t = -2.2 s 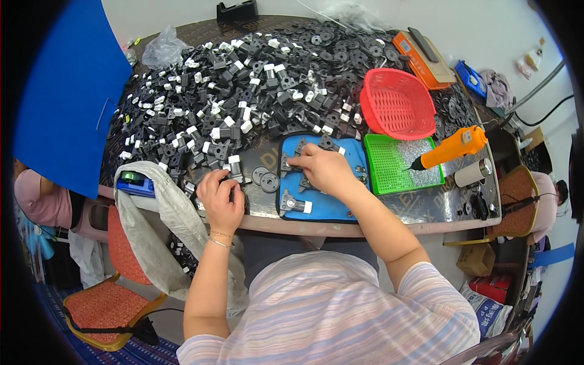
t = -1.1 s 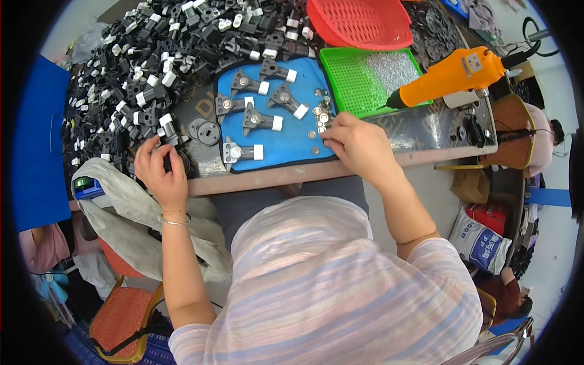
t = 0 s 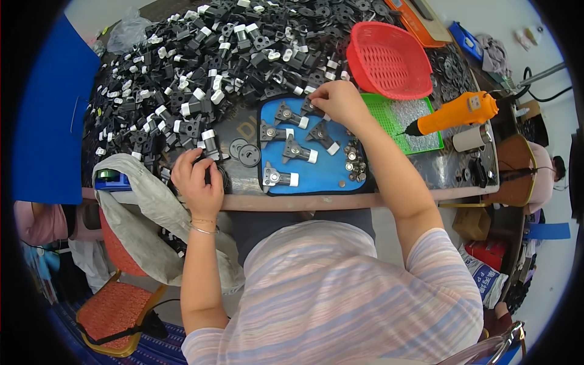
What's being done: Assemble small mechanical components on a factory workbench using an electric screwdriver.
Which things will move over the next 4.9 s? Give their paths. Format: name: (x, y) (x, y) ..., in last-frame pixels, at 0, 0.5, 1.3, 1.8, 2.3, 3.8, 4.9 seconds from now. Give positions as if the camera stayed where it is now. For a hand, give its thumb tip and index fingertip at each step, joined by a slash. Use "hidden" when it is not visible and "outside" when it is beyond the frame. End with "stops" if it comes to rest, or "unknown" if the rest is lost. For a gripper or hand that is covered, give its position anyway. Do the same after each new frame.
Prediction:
dark gray plastic disc: (249, 155) (249, 155) (243, 162) (269, 167) (274, 175) stops
dark gray plastic disc: (239, 148) (239, 148) (239, 148) (239, 148) (239, 148) (239, 148) (269, 108)
right hand: (315, 103)/(314, 99) (261, 158)/(256, 141) (250, 170)/(243, 146) (284, 176)/(260, 159) (290, 185)/(269, 163) (244, 141)/(238, 134) (267, 124)/(273, 96)

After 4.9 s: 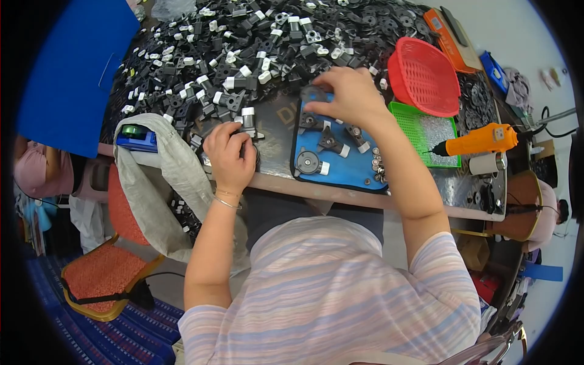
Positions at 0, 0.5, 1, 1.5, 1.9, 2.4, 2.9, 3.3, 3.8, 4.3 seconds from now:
dark gray plastic disc: (316, 97) (310, 119) stops
dark gray plastic disc: hidden hidden hidden (253, 153) (250, 156) (263, 148) (261, 147) (261, 148) stops
left hand: (249, 141)/(247, 136) (248, 141)/(247, 136) (248, 141)/(247, 136) (241, 141)/(234, 123) (231, 147)/(224, 122) (227, 146)/(220, 121) (229, 144)/(225, 122) (231, 144)/(228, 124) stops
right hand: (308, 112)/(318, 88) (311, 132)/(322, 107) (313, 133)/(309, 110) (278, 128)/(265, 114) (257, 154)/(249, 142) (274, 145)/(270, 141) (263, 160)/(268, 136) (267, 159)/(265, 134) (340, 133)/(332, 116) (351, 121)/(354, 112)

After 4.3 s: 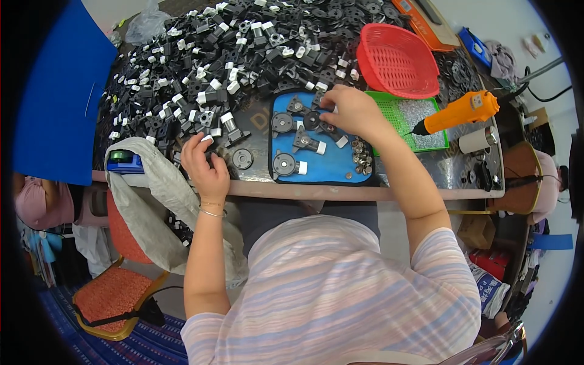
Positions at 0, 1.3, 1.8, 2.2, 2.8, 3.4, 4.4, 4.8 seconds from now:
dark gray plastic disc: (312, 120) (306, 140) stops
dark gray plastic disc: hidden hidden (209, 159) (210, 160) (302, 101) (290, 102) (293, 106) (297, 110)
left hand: (212, 156)/(209, 140) (215, 154)/(212, 142) (200, 157)/(187, 141) (190, 156)/(176, 142) (193, 154)/(183, 140) (210, 153)/(209, 144) (249, 166)/(238, 149) (253, 173)/(243, 154)
right hand: (325, 117)/(327, 107) (308, 150)/(303, 126) (285, 143)/(279, 133) (220, 167)/(214, 156) (313, 98)/(296, 91) (309, 100)/(293, 91) (293, 104)/(287, 102) (313, 118)/(308, 114)

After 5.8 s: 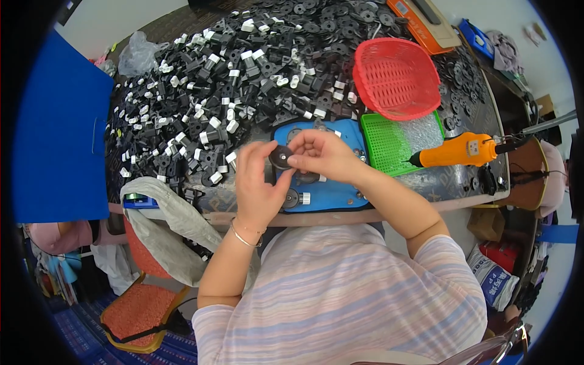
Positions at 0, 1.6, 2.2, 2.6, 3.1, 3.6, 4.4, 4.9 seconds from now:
dark gray plastic disc: (282, 157) (317, 130) stops
left hand: (287, 170)/(272, 144) (316, 144)/(310, 123) (316, 141)/(310, 121) (307, 149)/(301, 125) (281, 151)/(270, 134) (266, 141)/(255, 125) (212, 164)/(209, 156) (221, 187)/(219, 181)
right hand: (290, 165)/(287, 154) (326, 127)/(327, 122) (327, 127)/(328, 121) (329, 127)/(327, 120) (319, 137)/(319, 120) (322, 134)/(314, 120) (343, 147)/(340, 134) (355, 164)/(352, 154)

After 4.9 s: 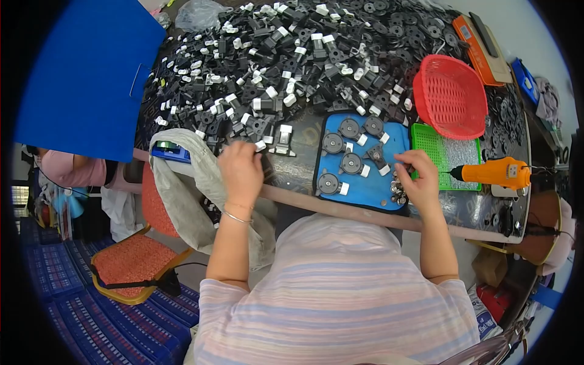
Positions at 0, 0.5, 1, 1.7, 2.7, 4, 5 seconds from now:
orange electric screwdriver: (495, 172) (495, 172) (495, 172) (495, 172) (495, 172) (498, 166) (489, 154)
left hand: (259, 158)/(258, 151) (292, 171)/(297, 164) (356, 169)/(358, 155) (369, 167)/(366, 146) (361, 158)/(358, 154) (371, 166)/(367, 145) (369, 167)/(362, 144)
right hand: (397, 167)/(397, 157) (370, 181)/(367, 170) (383, 152)/(383, 144) (382, 148)/(379, 140) (376, 158)/(382, 157) (476, 157)/(489, 143) (469, 138)/(481, 134)

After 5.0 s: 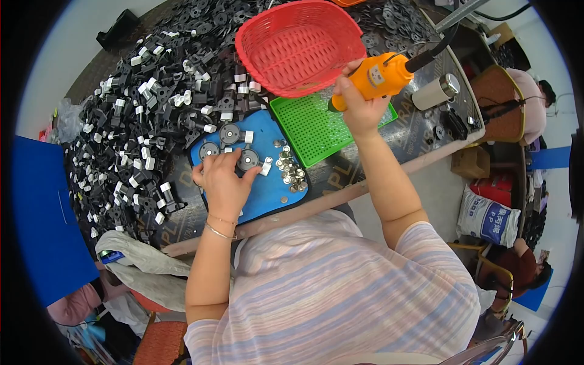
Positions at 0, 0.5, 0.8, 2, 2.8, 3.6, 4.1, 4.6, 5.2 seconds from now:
orange electric screwdriver: (374, 80) (386, 88) (306, 112) (390, 105) (385, 106) (234, 77) (233, 72) (237, 75) (213, 77)
right hand: (339, 79)/(353, 64) (342, 87)/(357, 68) (253, 134)/(261, 106) (352, 109)/(363, 91) (350, 109)/(358, 95) (193, 108)/(197, 84) (192, 102)/(197, 78) (196, 104)/(203, 81) (187, 114)/(186, 85)

